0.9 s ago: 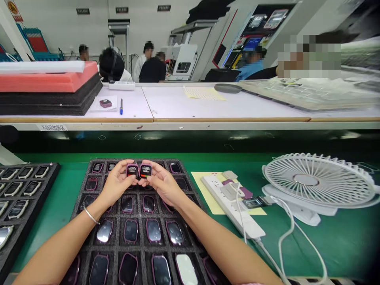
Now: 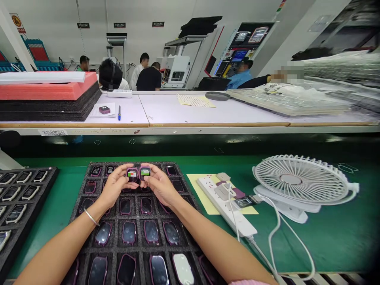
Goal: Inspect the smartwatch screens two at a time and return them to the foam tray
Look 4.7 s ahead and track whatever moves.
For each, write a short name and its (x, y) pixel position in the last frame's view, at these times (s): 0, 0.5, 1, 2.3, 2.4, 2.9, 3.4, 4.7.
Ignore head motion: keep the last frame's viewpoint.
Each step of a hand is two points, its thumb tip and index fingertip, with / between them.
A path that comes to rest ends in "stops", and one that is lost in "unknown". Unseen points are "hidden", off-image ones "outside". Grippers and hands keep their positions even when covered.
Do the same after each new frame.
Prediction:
purple smartwatch: (132, 174) (133, 175) (134, 174) (121, 129) (121, 126) (125, 109) (126, 102) (125, 119)
purple smartwatch: (145, 173) (146, 173) (146, 172) (141, 129) (142, 126) (149, 110) (152, 103) (149, 119)
left hand: (131, 178)/(133, 166) (133, 178)/(134, 167) (135, 176)/(134, 167) (128, 141)/(122, 115) (128, 139)/(122, 112) (133, 123)/(126, 89) (137, 116)/(128, 81) (136, 131)/(128, 100)
right hand: (143, 178)/(142, 166) (142, 176)/(142, 166) (142, 173)/(142, 167) (143, 134)/(137, 119) (142, 135)/(138, 115) (150, 124)/(146, 94) (155, 117)/(149, 85) (148, 130)/(143, 104)

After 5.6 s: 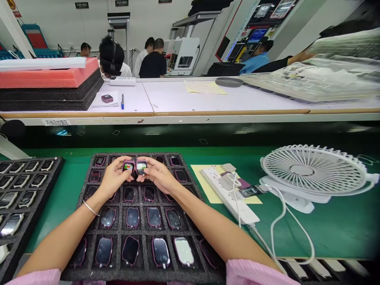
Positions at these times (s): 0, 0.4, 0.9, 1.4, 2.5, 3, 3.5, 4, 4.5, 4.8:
left hand: (135, 170)/(131, 160) (133, 171)/(131, 159) (134, 171)/(132, 162) (131, 171)/(130, 161) (132, 175)/(129, 160) (134, 177)/(131, 162) (133, 176)/(131, 164) stops

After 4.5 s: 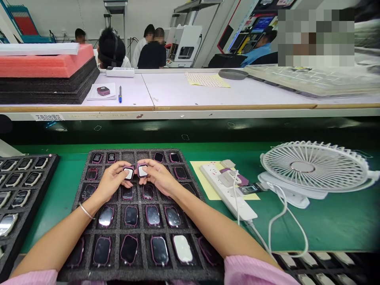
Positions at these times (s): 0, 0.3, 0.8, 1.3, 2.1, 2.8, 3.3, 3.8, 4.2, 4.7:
right hand: (141, 168)/(138, 164) (140, 173)/(138, 162) (141, 173)/(138, 162) (141, 176)/(138, 162) (141, 170)/(138, 162) (143, 175)/(139, 160) (143, 176)/(139, 160) (142, 173)/(138, 160) (142, 168)/(140, 164) (140, 178)/(139, 163)

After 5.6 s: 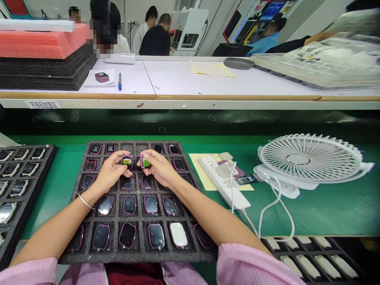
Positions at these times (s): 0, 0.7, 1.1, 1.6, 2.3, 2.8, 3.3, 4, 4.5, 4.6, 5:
purple smartwatch: (127, 161) (127, 161) (127, 161) (126, 161) (125, 160) (124, 162) (121, 163) (128, 148) stops
purple smartwatch: (145, 162) (142, 161) (143, 161) (141, 160) (139, 159) (143, 163) (144, 162) (142, 145) (142, 148) stops
left hand: (128, 167)/(129, 154) (127, 165)/(128, 154) (126, 162)/(128, 153) (124, 158)/(128, 153) (123, 158)/(126, 152) (124, 156)/(126, 154) (129, 162)/(125, 157) (130, 151)/(129, 141) unknown
right hand: (143, 153)/(141, 155) (144, 165)/(139, 154) (143, 164)/(139, 154) (143, 160)/(138, 152) (143, 158)/(138, 149) (142, 157)/(140, 156) (144, 154)/(141, 154) (141, 151)/(138, 141) (153, 140)/(153, 131) (158, 140)/(157, 131) (176, 142)/(173, 135)

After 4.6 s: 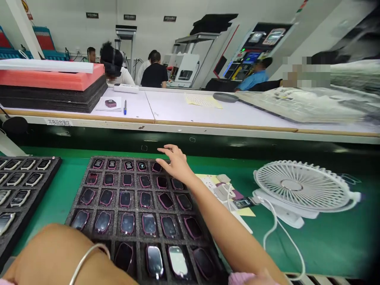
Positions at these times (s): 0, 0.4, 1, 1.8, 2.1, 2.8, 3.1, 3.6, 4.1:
purple smartwatch: (157, 167) (157, 167) (143, 169) (121, 171) (122, 175) stops
purple smartwatch: (173, 167) (173, 167) (170, 164) (134, 175) (134, 177) stops
right hand: (158, 158)/(158, 149) (175, 161)/(173, 154) (168, 165)/(172, 163) (137, 177)/(131, 167) (137, 180)/(133, 169) (140, 182)/(132, 171) stops

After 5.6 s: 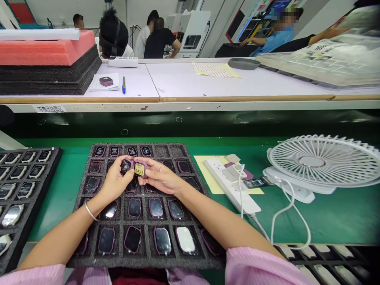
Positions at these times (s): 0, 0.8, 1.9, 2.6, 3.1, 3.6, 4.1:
purple smartwatch: (125, 165) (126, 162) (131, 164) (131, 166) (132, 165) (134, 168) (134, 168)
purple smartwatch: (140, 169) (142, 163) (145, 163) stops
right hand: (146, 172)/(135, 159) (146, 162)/(138, 154) (145, 166)/(141, 157) (146, 170)/(141, 157) (146, 171)/(141, 156) (146, 162)/(142, 158) (144, 166)/(142, 159)

